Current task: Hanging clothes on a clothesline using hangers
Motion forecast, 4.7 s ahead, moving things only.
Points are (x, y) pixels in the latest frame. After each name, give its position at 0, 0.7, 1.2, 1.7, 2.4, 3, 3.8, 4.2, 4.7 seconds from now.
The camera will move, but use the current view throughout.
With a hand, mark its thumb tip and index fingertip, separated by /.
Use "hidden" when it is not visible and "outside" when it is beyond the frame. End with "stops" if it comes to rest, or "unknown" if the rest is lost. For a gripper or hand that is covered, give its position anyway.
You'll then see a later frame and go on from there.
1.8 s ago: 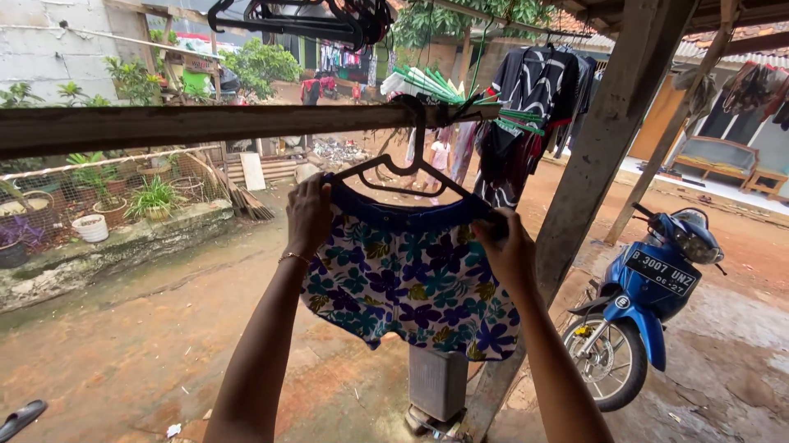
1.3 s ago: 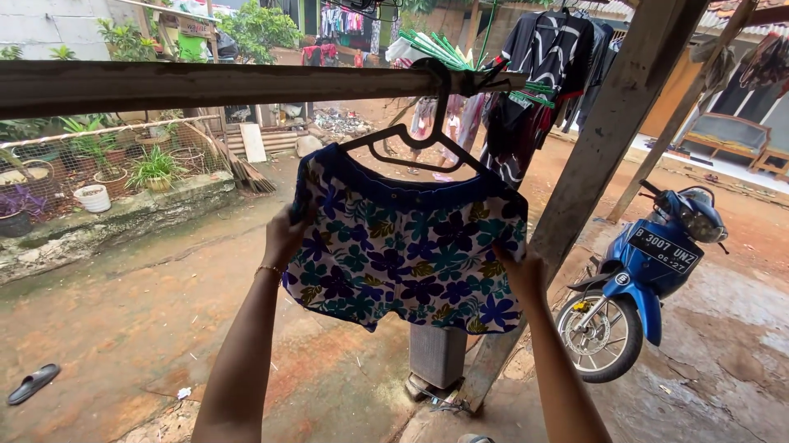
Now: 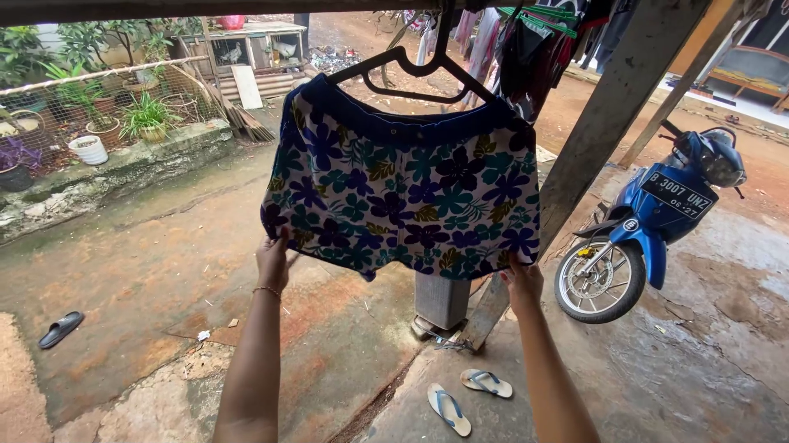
blue floral shorts on a black hanger: (402, 191) (409, 195) (415, 202) (397, 208) (397, 208) hidden hidden hidden hidden
left hand: (289, 225)/(286, 226) (389, 259)/(382, 260) (365, 286)/(360, 272) (446, 306)/(436, 304) outside outside unknown
right hand: (509, 252)/(517, 254) (437, 263)/(435, 267) (456, 270)/(452, 277) (461, 297)/(472, 291) outside outside unknown

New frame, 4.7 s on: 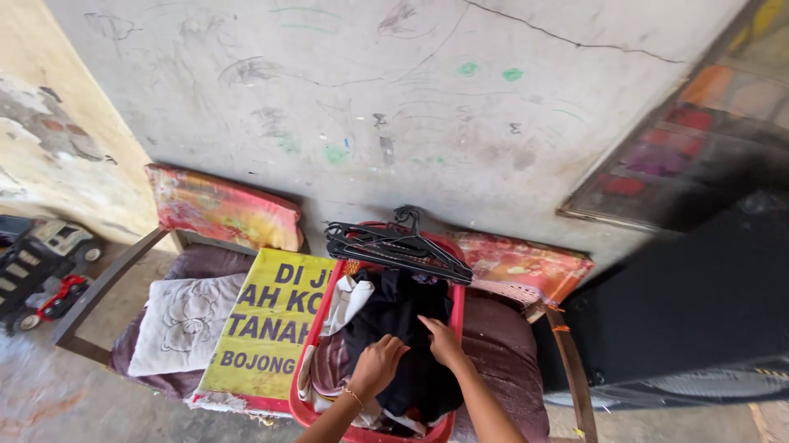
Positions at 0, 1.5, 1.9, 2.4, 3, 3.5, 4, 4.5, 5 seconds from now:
black garment: (404, 335) (393, 327) (379, 318) (377, 322) (387, 321) (387, 319) (398, 312) (380, 331) (370, 308)
left hand: (407, 347)/(397, 353) (426, 296)/(427, 287) (348, 260)/(340, 256) (412, 296)/(401, 302) (364, 271)/(364, 275) (417, 319)/(397, 307) (340, 258)/(335, 275) (371, 283)/(356, 299) (243, 288)/(237, 308)
right hand: (435, 337)/(417, 314) (456, 300)/(455, 291) (424, 335)/(433, 323) (415, 282)/(417, 273) (452, 287)/(452, 287) (435, 272)/(427, 276) (509, 279)/(512, 272) (400, 295)/(401, 277) (504, 302)/(500, 304)

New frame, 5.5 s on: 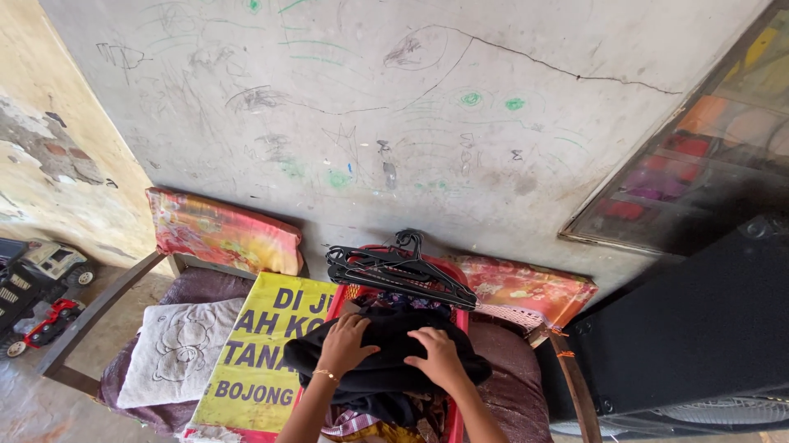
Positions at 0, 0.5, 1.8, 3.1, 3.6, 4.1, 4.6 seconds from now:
black garment: (387, 353) (379, 332) (407, 352) (397, 353) (399, 356) (403, 355) (393, 366)
left hand: (379, 349)/(370, 319) (288, 296)/(292, 314) (394, 334)/(367, 345) (376, 331)/(364, 331) (342, 330)/(353, 313) (354, 330)/(355, 326) (355, 344)/(356, 340)
right hand: (405, 360)/(408, 333) (493, 354)/(491, 353) (437, 274)/(431, 270) (414, 303)/(418, 308) (419, 310)/(432, 325) (442, 291)/(442, 307) (389, 336)/(388, 323)

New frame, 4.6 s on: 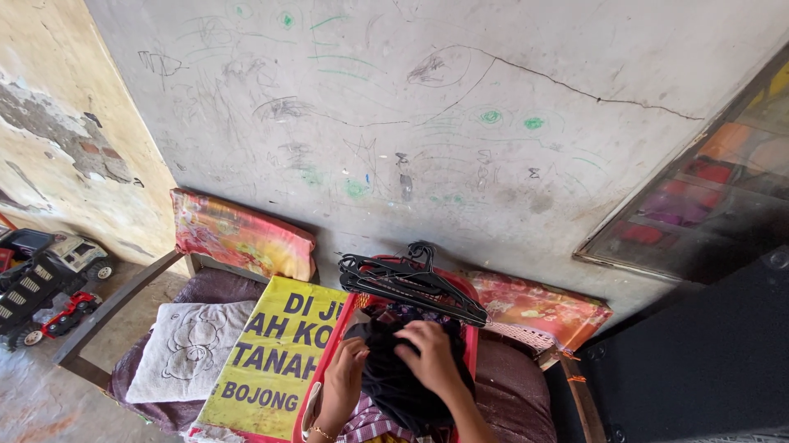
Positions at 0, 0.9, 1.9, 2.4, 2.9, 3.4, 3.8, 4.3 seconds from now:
black garment: (401, 379) (420, 360) (421, 369) (410, 375) (411, 372) (406, 376) (399, 376) (404, 381)
left hand: (364, 354)/(365, 350) (386, 360)/(364, 364) (380, 346)/(376, 336) (388, 358)/(393, 366) (390, 364)/(396, 351) (386, 345)/(382, 354) (356, 337)/(358, 340) (363, 331)/(363, 339)
right hand: (397, 348)/(397, 335) (489, 307)/(487, 302) (461, 328)/(452, 324) (399, 357)/(392, 344) (419, 335)/(416, 331) (406, 352)/(408, 342) (400, 347)/(397, 343) (386, 364)/(390, 356)

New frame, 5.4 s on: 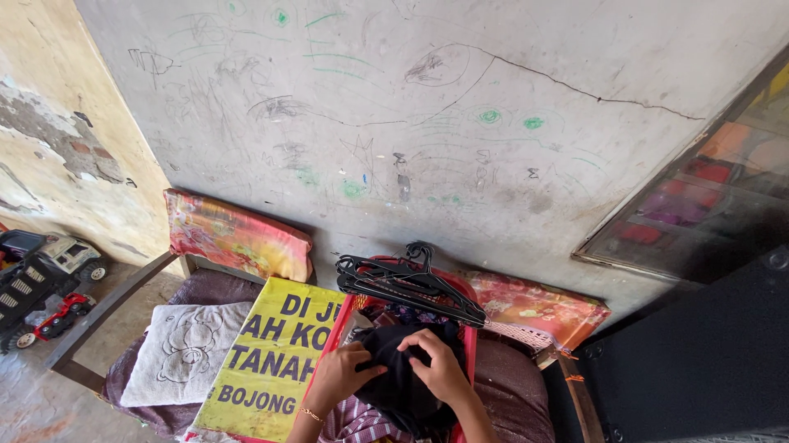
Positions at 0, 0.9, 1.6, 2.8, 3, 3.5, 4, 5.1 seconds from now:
black garment: (402, 381) (404, 383) (399, 374) (405, 373) (398, 364) (397, 358) (390, 363) (399, 372)
left hand: (387, 369)/(360, 373) (395, 370)/(389, 364) (376, 337)/(363, 349) (357, 338)/(353, 335) (309, 313)/(303, 306) (401, 378)/(393, 352) (383, 414)/(387, 408) (393, 336)/(381, 348)
right hand: (410, 359)/(401, 351) (431, 362)/(411, 337) (385, 389)/(405, 359) (460, 355)/(460, 355) (485, 341)/(484, 338) (421, 367)/(425, 349) (421, 357)/(434, 343) (457, 332)/(456, 331)

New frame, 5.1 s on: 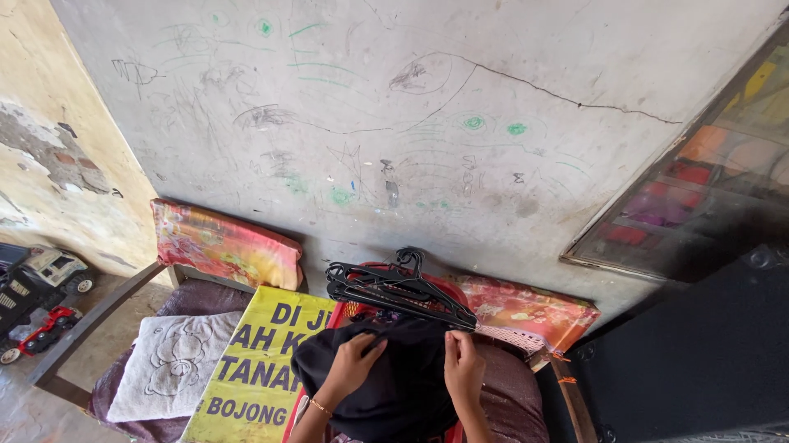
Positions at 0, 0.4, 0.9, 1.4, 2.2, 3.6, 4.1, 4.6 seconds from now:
left hand: (385, 342)/(373, 355) (389, 347)/(386, 332) (370, 341)/(366, 327) (345, 336)/(338, 357) (397, 370)/(394, 357) (386, 356)/(381, 353) (369, 337)/(363, 326) (423, 372)/(412, 354)
right hand: (449, 337)/(448, 336) (410, 371)/(409, 358) (427, 390)/(419, 376) (444, 342)/(449, 332) (411, 375)/(415, 358) (427, 369)/(428, 361) (438, 365)/(445, 353) (432, 348)/(432, 342)

